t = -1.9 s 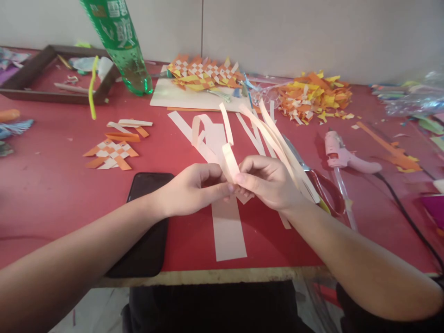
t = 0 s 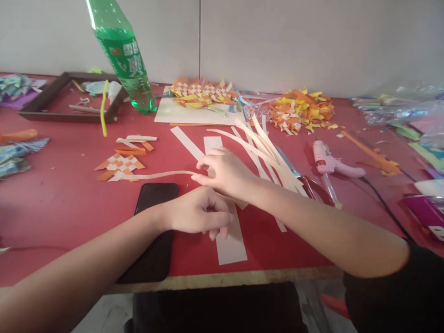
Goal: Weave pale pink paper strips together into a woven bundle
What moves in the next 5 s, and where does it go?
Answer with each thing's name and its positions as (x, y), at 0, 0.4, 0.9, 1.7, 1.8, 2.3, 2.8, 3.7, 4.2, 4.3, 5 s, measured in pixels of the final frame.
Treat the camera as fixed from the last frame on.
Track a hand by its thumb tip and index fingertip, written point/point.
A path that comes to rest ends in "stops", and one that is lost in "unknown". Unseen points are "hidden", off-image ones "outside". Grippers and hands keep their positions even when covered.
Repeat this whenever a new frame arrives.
narrow pale pink paper strip: (180, 172) (237, 131) (259, 153) hidden hidden hidden hidden hidden hidden hidden hidden
wider pale pink paper strip: (199, 155) (199, 155) (211, 166) (228, 183) (231, 181) (237, 183) (276, 177) (279, 178) (281, 177) (280, 177) (284, 181)
left hand: (232, 222)/(225, 240) (233, 219)/(226, 239) (222, 181)/(218, 204) (212, 189)/(217, 171) (214, 191)/(216, 174) (226, 185)/(226, 177) (222, 180)/(221, 179) (222, 180)/(220, 179) (220, 179)/(222, 175) (220, 180)/(222, 177) (219, 184)/(221, 185)
right hand: (195, 176)/(199, 173) (238, 136)/(238, 133) (219, 177)/(224, 178) (256, 178)/(250, 181) (267, 176)/(262, 180) (244, 190)/(241, 181) (236, 188)/(233, 185) (233, 184)/(227, 185) (234, 184)/(223, 185) (234, 184)/(224, 185) (235, 182)/(229, 181)

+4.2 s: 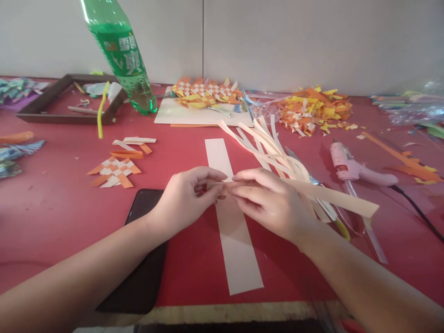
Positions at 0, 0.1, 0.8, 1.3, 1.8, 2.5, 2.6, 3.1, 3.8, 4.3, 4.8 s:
wider pale pink paper strip: (298, 187) (298, 187) (305, 193) (287, 175) (288, 178) (297, 178) (297, 177) (296, 178) (298, 173) (288, 176) (295, 173)
left hand: (224, 187)/(226, 181) (224, 187)/(227, 183) (223, 192)/(225, 194) (229, 196)/(229, 192) (236, 196)/(230, 181) (238, 195)/(234, 190) (238, 193)/(234, 188) (235, 189)/(228, 191) (225, 179)/(210, 169) (235, 192)/(234, 194) (235, 190)/(233, 191)
right hand: (240, 193)/(228, 194) (240, 192)/(229, 194) (242, 191)/(235, 190) (236, 193)/(231, 197) (239, 190)/(234, 187) (242, 187)/(238, 193) (243, 184)/(237, 191) (240, 186)/(235, 193) (249, 176)/(249, 187) (237, 188)/(239, 200) (242, 186)/(243, 197)

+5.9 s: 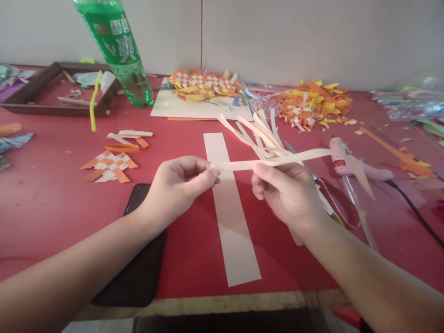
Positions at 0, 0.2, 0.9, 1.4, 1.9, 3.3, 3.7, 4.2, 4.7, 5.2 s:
wider pale pink paper strip: (298, 157) (303, 155) (289, 163) (293, 153) (288, 148) (267, 155) (263, 160) (260, 160) (253, 176) (250, 181)
left hand: (219, 171)/(215, 178) (203, 156)/(205, 159) (235, 189)/(235, 190) (234, 187)/(231, 191) (238, 197)/(229, 202) (240, 200)/(238, 211) (240, 199)/(238, 213) (239, 200)/(230, 217) (239, 203)/(232, 222) (241, 203)/(230, 222)
right hand: (255, 164)/(258, 173) (256, 164)/(259, 172) (240, 185)/(240, 190) (247, 179)/(248, 185) (243, 187)/(243, 191) (241, 189)/(241, 195) (243, 182)/(247, 192) (244, 181)/(245, 190) (243, 184)/(244, 191) (244, 186)/(245, 194)

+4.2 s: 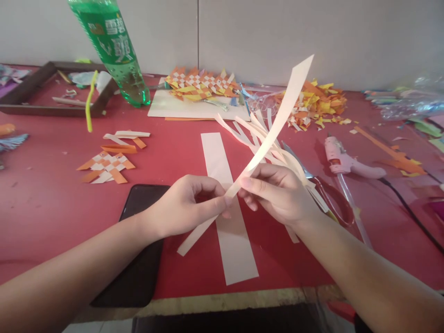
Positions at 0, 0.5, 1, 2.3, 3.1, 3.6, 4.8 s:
wider pale pink paper strip: (257, 159) (250, 175) (247, 180) (228, 204) (221, 219) (214, 229) (208, 233)
left hand: (236, 199)/(228, 216) (236, 202)/(229, 221) (238, 202)/(227, 221) (242, 203)/(236, 223) (238, 205)/(234, 224) (239, 209)/(238, 219) (237, 205)/(232, 224)
right hand: (241, 180)/(241, 189) (240, 184)/(241, 190) (240, 185)/(242, 193) (237, 187)/(246, 197) (236, 187)/(243, 197) (237, 186)/(247, 198) (240, 180)/(248, 191)

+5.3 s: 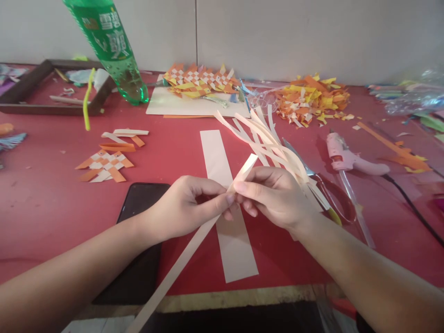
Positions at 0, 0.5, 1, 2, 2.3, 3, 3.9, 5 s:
wider pale pink paper strip: (202, 233) (200, 238) (196, 241) (191, 247) (189, 249) (250, 207) (265, 244) (267, 238)
left hand: (236, 198)/(234, 217) (236, 196)/(232, 215) (235, 197)/(231, 218) (232, 197)/(221, 212) (234, 194)/(228, 210) (195, 150)/(189, 154) (233, 190)/(227, 191) (224, 170)/(221, 179)
right hand: (234, 184)/(239, 195) (234, 184)/(243, 196) (236, 184)/(250, 195) (234, 189)/(247, 195) (238, 182)/(244, 189) (231, 183)/(229, 181) (232, 182)/(233, 185) (237, 186)/(238, 189)

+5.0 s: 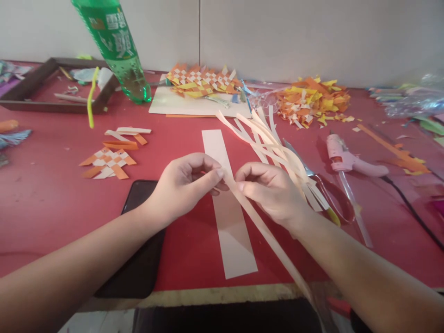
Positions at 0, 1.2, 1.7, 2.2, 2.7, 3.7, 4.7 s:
wider pale pink paper strip: (267, 235) (249, 217) (225, 184) (215, 169) (149, 136) (200, 155) (208, 161)
left hand: (226, 168)/(223, 177) (239, 186)/(231, 188) (203, 148)/(201, 160) (235, 184)/(227, 185) (185, 133)/(175, 149) (217, 156)/(213, 165) (228, 173)/(224, 176)
right hand: (238, 184)/(239, 187) (231, 191)/(237, 195) (235, 190)/(236, 193) (235, 189)/(238, 192) (244, 184)/(247, 187) (233, 179)/(235, 194) (229, 182)/(230, 190)

